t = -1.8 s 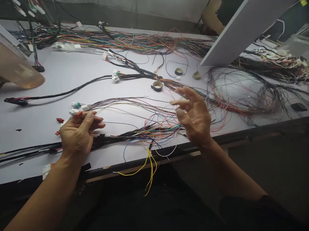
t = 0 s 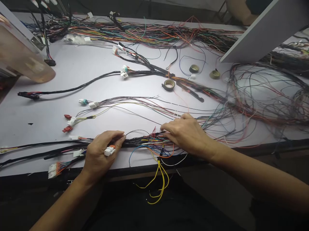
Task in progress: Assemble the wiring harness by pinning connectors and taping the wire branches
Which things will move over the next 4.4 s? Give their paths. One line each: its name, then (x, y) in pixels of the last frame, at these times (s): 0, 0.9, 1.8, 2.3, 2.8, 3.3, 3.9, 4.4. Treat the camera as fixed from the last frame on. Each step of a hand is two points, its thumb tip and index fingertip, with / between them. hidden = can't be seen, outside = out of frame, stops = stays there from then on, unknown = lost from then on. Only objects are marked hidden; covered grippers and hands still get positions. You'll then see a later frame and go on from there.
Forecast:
white and orange harness connector: (110, 151) (111, 152) (65, 134) (63, 141) (52, 141) (61, 135) (70, 132) (71, 132)
thin wire branch with two red connectors: (77, 120) (77, 120) (77, 120) (77, 120) (83, 128) (86, 116) (82, 124) (80, 123)
left hand: (123, 142)/(124, 135) (125, 140)/(126, 137) (82, 129)/(81, 122) (76, 138)/(74, 131) (61, 141)/(60, 132) (68, 137)/(67, 129) (77, 133)/(76, 125) (75, 133)/(74, 125)
right hand: (164, 132)/(167, 133) (161, 136)/(162, 137) (144, 151)/(136, 136) (140, 144)/(131, 131) (90, 129)/(93, 127) (89, 116)/(93, 116) (84, 115)/(89, 112) (133, 79)/(131, 79)

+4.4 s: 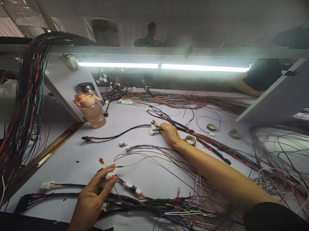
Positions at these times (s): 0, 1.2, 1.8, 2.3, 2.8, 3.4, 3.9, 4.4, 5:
right hand: (160, 131)/(159, 130) (161, 127)/(159, 125) (156, 138)/(156, 130) (156, 138)/(156, 130) (165, 123)/(163, 119) (163, 115)/(165, 114) (165, 114)/(166, 114) (162, 117)/(164, 118) (163, 122)/(165, 116)

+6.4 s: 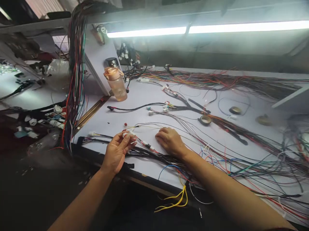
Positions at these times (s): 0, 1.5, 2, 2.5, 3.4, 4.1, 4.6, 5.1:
white and orange harness connector: (127, 135) (146, 115) (148, 116) (144, 119) (139, 120) stops
thin wire branch with two red connectors: (135, 127) (135, 127) (135, 127) (135, 127) (135, 127) (135, 127) (138, 122) (139, 119)
left hand: (131, 136)/(130, 133) (151, 117)/(149, 113) (148, 115)/(151, 112) (145, 116)/(146, 117) (139, 118)/(141, 119) (138, 118)/(140, 120) (138, 118)/(139, 118) (138, 117)/(139, 118)
right hand: (158, 137)/(156, 137) (156, 126)/(154, 125) (154, 130)/(154, 134) (153, 130)/(156, 138) (168, 121)/(169, 118) (171, 131)/(171, 133) (185, 136)/(185, 138) (180, 125)/(180, 123)

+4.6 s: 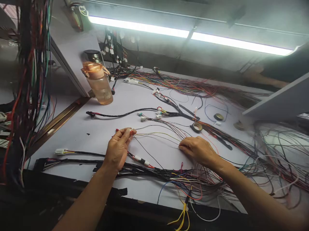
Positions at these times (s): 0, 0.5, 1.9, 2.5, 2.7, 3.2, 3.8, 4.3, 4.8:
white and orange harness connector: (130, 132) (131, 131) (131, 131) (128, 141) stops
left hand: (131, 130)/(132, 129) (131, 129)/(132, 129) (133, 130)/(132, 130) (126, 139)/(124, 136) stops
right hand: (182, 146)/(181, 148) (179, 136)/(177, 133) (220, 171)/(220, 174) (170, 145)/(169, 138) (163, 147)/(166, 146) (164, 113)/(166, 113) (166, 106)/(169, 104) unknown

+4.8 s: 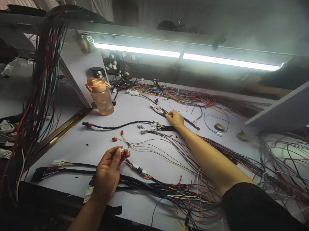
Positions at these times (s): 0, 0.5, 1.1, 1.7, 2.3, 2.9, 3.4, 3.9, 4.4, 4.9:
right hand: (166, 115)/(169, 115) (164, 117)/(164, 118) (160, 130)/(162, 130) (160, 131)/(162, 129) (163, 119)/(166, 120) (166, 131)/(163, 122) (167, 129)/(163, 126) (165, 128)/(166, 127) (163, 127)/(169, 127) (162, 124)/(168, 123)

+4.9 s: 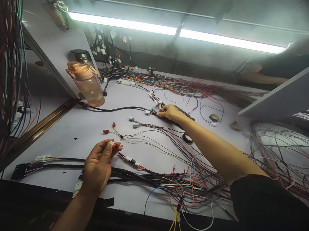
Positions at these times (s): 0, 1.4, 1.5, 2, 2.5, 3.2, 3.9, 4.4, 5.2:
white and orange harness connector: (114, 145) (112, 145) (111, 146) (111, 146) (110, 145) (107, 156) stops
black-taped branched harness with white and teal connectors: (164, 115) (164, 118) (163, 117) (163, 116) (159, 119) stops
left hand: (111, 144)/(113, 141) (106, 145)/(109, 142) (107, 145)/(110, 142) (108, 143)/(111, 141) (110, 140)/(108, 134) (152, 114)/(152, 114) (151, 111)/(151, 111) (152, 110)/(151, 110) (106, 143)/(107, 138)
right hand: (157, 115)/(163, 115) (164, 113)/(163, 112) (161, 114)/(160, 115) (160, 112)/(157, 113) (152, 116)/(151, 115) (152, 115)/(151, 118) (156, 112)/(153, 116) (154, 117)/(153, 116) (153, 116)/(154, 118)

